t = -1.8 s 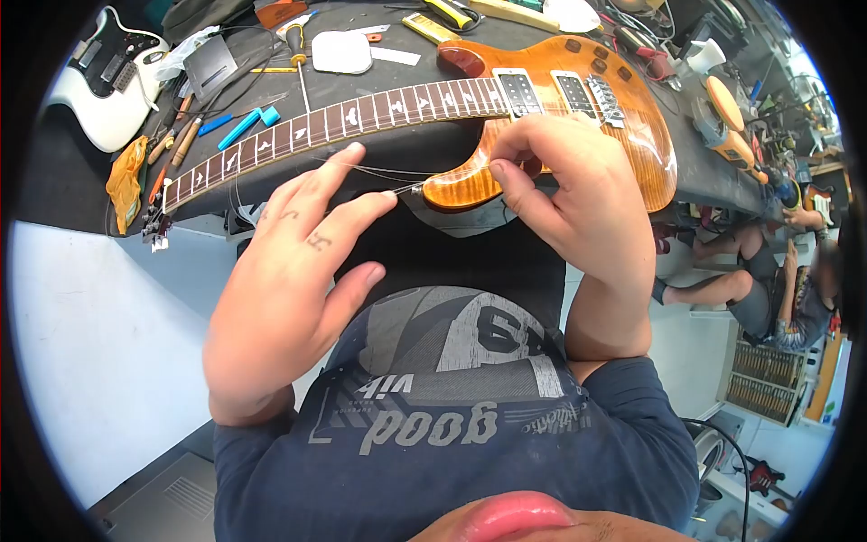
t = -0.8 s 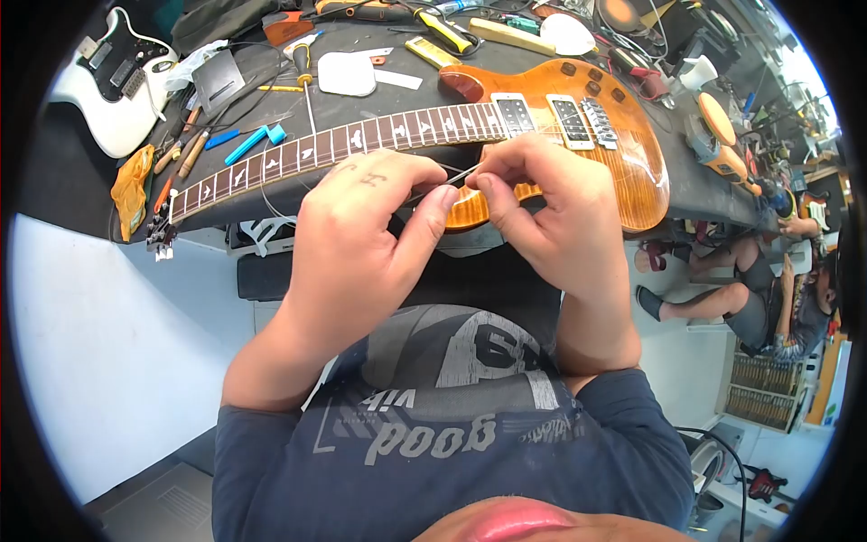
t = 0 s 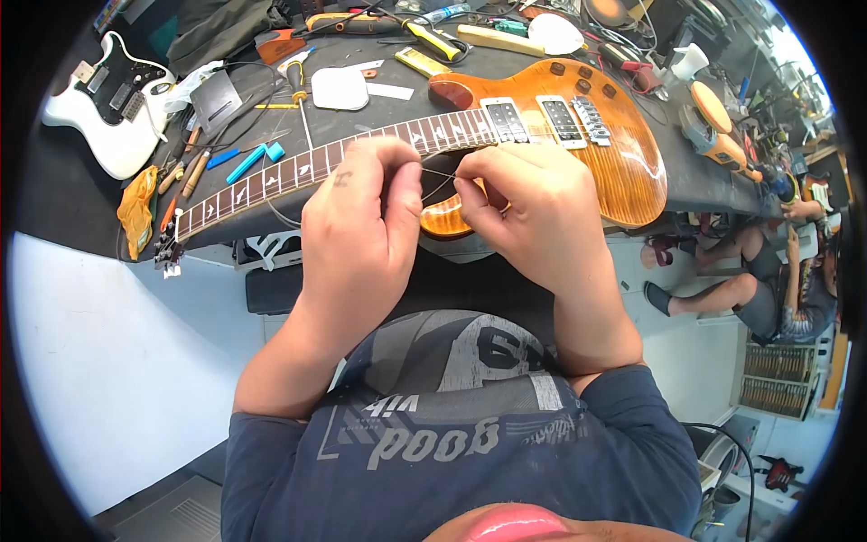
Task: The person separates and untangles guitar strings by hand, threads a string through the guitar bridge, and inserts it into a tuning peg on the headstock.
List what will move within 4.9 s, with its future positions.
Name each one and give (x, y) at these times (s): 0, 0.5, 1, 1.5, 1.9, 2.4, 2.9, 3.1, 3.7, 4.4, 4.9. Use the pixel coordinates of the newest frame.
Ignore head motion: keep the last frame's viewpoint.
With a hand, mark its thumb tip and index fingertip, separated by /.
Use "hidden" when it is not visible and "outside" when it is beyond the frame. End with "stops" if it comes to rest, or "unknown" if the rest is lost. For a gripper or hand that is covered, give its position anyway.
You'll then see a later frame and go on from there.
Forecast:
thin metal guitar strings: (436, 173) (441, 156) (445, 145) (437, 162) (424, 171) (411, 158) (401, 173) (403, 168) (434, 160) (402, 187) (420, 178)
left hand: (409, 177)/(413, 174) (407, 196)/(395, 145) (401, 189)/(380, 112) (408, 190)/(389, 127) (379, 156)/(379, 131) (396, 168)/(406, 136) (390, 167)/(393, 137) (380, 156)/(375, 124) (367, 133)/(359, 109) (382, 131)/(377, 120) (378, 121)/(378, 124)
right hand: (469, 187)/(474, 180) (498, 174)/(503, 170) (604, 189)/(604, 183) (559, 231)/(558, 222) (603, 265)/(596, 260) (418, 181)/(442, 171) (407, 184)/(422, 186) (433, 188)/(442, 189) (538, 299)/(542, 287) (486, 268)/(490, 258) (483, 304)/(485, 296)

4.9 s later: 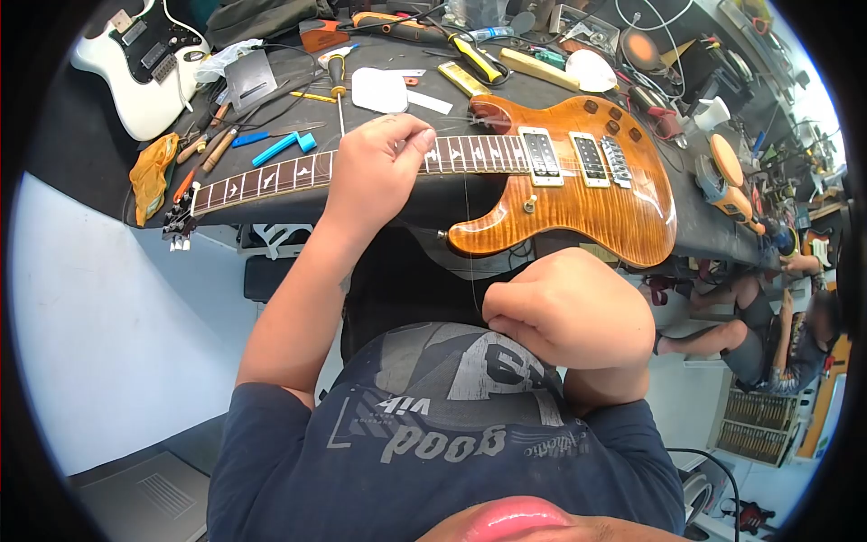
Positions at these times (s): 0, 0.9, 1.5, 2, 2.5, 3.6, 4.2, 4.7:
thin metal guitar strings: (465, 196) (450, 200) (460, 127) (420, 236) (391, 269) (401, 261) (405, 246) (407, 252)
left hand: (428, 133)/(426, 135) (430, 138)/(434, 136) (423, 135)/(433, 133) (437, 146)/(445, 140) (438, 148)/(452, 149) (439, 167)/(453, 162) (426, 148)/(443, 146) (424, 158)/(444, 154)
right hand: (509, 324)/(512, 317) (533, 282)/(537, 273) (539, 274)/(545, 259) (497, 253)/(496, 218) (466, 159)/(473, 149) (494, 125)/(487, 130) stops

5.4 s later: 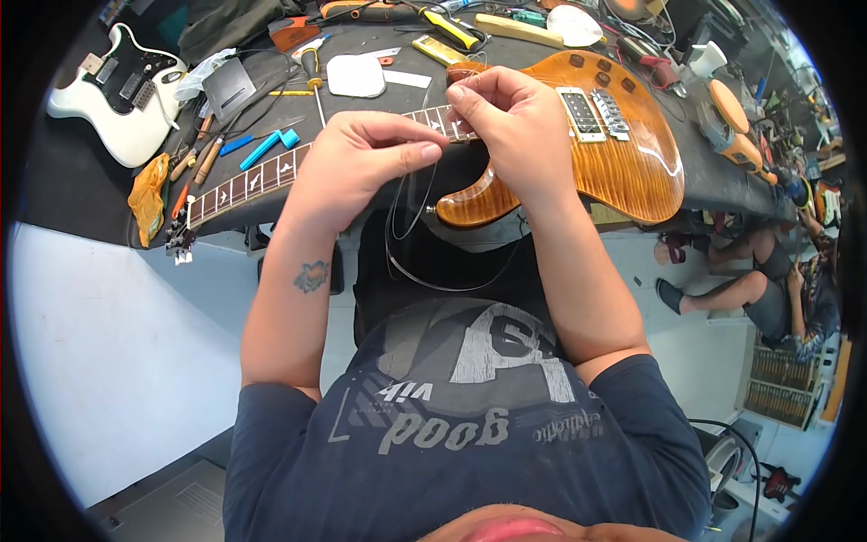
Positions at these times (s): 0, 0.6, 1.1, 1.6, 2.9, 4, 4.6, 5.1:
thin metal guitar strings: (400, 233) (402, 220) (404, 229) (425, 205) (436, 249) (476, 185) (472, 158) (503, 167)
left hand: (434, 154)/(444, 142) (429, 154)/(423, 137) (381, 138)/(401, 128) (305, 168)/(327, 149) (358, 147)/(542, 166) (308, 179)/(445, 213) (298, 162)/(315, 157) (489, 78)/(499, 80)

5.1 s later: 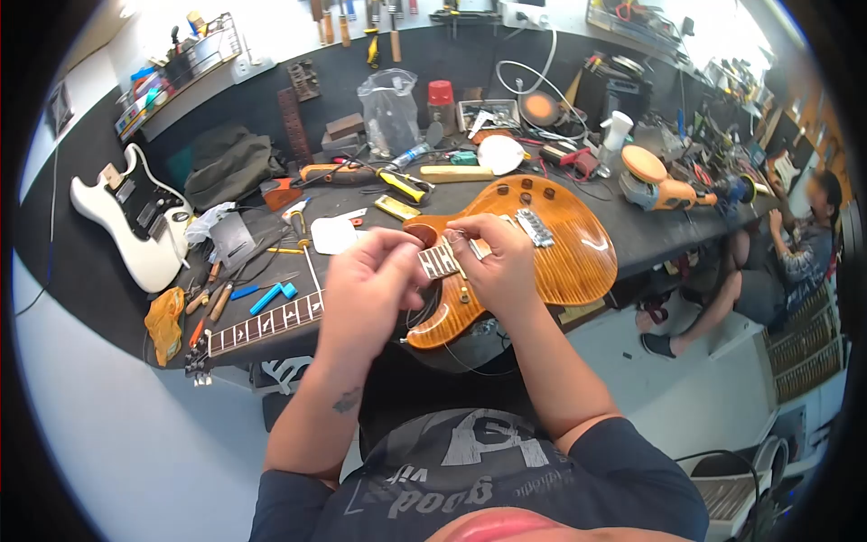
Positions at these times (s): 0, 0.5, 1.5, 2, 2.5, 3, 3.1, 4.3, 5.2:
thin metal guitar strings: (433, 301) (392, 354) (430, 367) (448, 372) (422, 363) (432, 371) (433, 372) (460, 380) (457, 380)
left hand: (412, 247)/(420, 244) (385, 214)/(395, 212) (404, 221)/(413, 219) (402, 239)/(410, 240) (399, 240)/(407, 238) (435, 254)/(442, 249) (445, 264)/(451, 258) (455, 273)/(457, 268) (450, 268)/(451, 263)
right hand: (449, 235)/(452, 228) (487, 228)/(485, 198) (610, 417)/(588, 418) (501, 254)/(504, 248) (479, 266)/(481, 261) (485, 271)/(487, 267) (486, 274)/(488, 269) (491, 278)/(488, 271) (484, 273)/(484, 270)

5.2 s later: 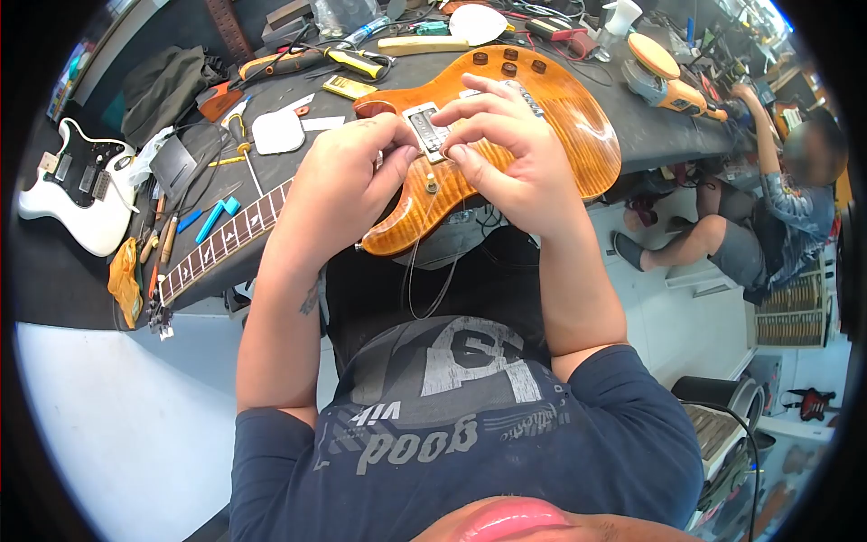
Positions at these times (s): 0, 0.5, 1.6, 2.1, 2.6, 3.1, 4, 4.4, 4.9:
thin metal guitar strings: (423, 305) (446, 146) (475, 140) (476, 156) (491, 182) (475, 179) (471, 241) (452, 230) (370, 211)
left hand: (406, 150)/(407, 144) (401, 134)/(394, 133) (369, 134)/(368, 131) (406, 165)/(402, 162) (486, 201)/(494, 195) (466, 203)/(466, 156) (438, 308)/(441, 266) (443, 377)/(452, 300) (261, 299)/(244, 236)
right hand: (454, 156)/(454, 151) (484, 146)/(473, 129) (555, 107)/(550, 97) (519, 103)/(521, 98) (503, 109)/(511, 103) (499, 118)/(481, 112) (468, 24)/(477, 14) outside (328, 59)/(346, 51)

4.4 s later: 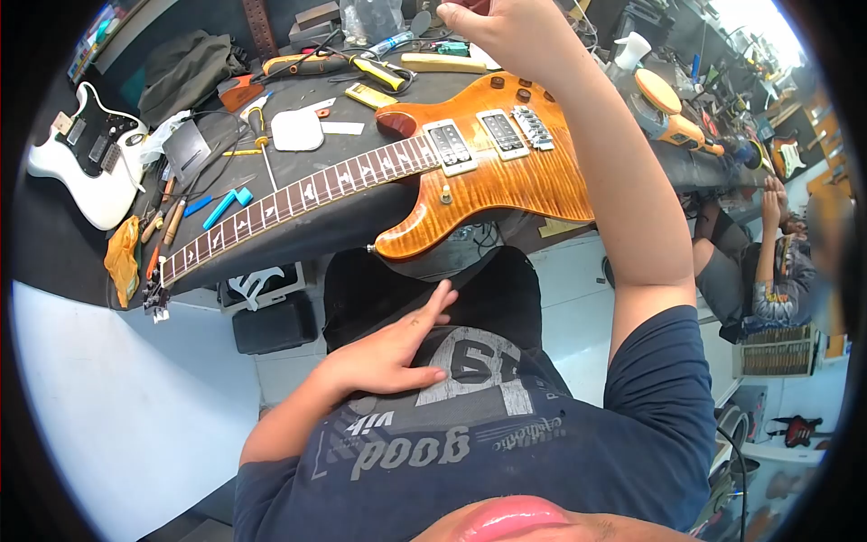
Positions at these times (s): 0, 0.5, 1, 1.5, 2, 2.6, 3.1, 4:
thin metal guitar strings: (467, 237) (399, 209) (397, 239) (494, 278) (524, 264) (544, 249) (526, 277) (534, 275)
left hand: (443, 379)/(457, 306) (282, 282)/(271, 220) (389, 286)/(399, 229) (460, 289)/(474, 278) (439, 235)/(452, 228) (444, 220)/(456, 216) (480, 225)/(491, 222) (488, 240)/(506, 237)
right hand: (445, 11)/(459, 13) (380, 65)/(395, 60) (368, 91)/(384, 84) (367, 97)/(385, 98) (554, 208)/(529, 179) (563, 264)/(560, 248) (579, 237)/(583, 240) (572, 242)/(569, 231)

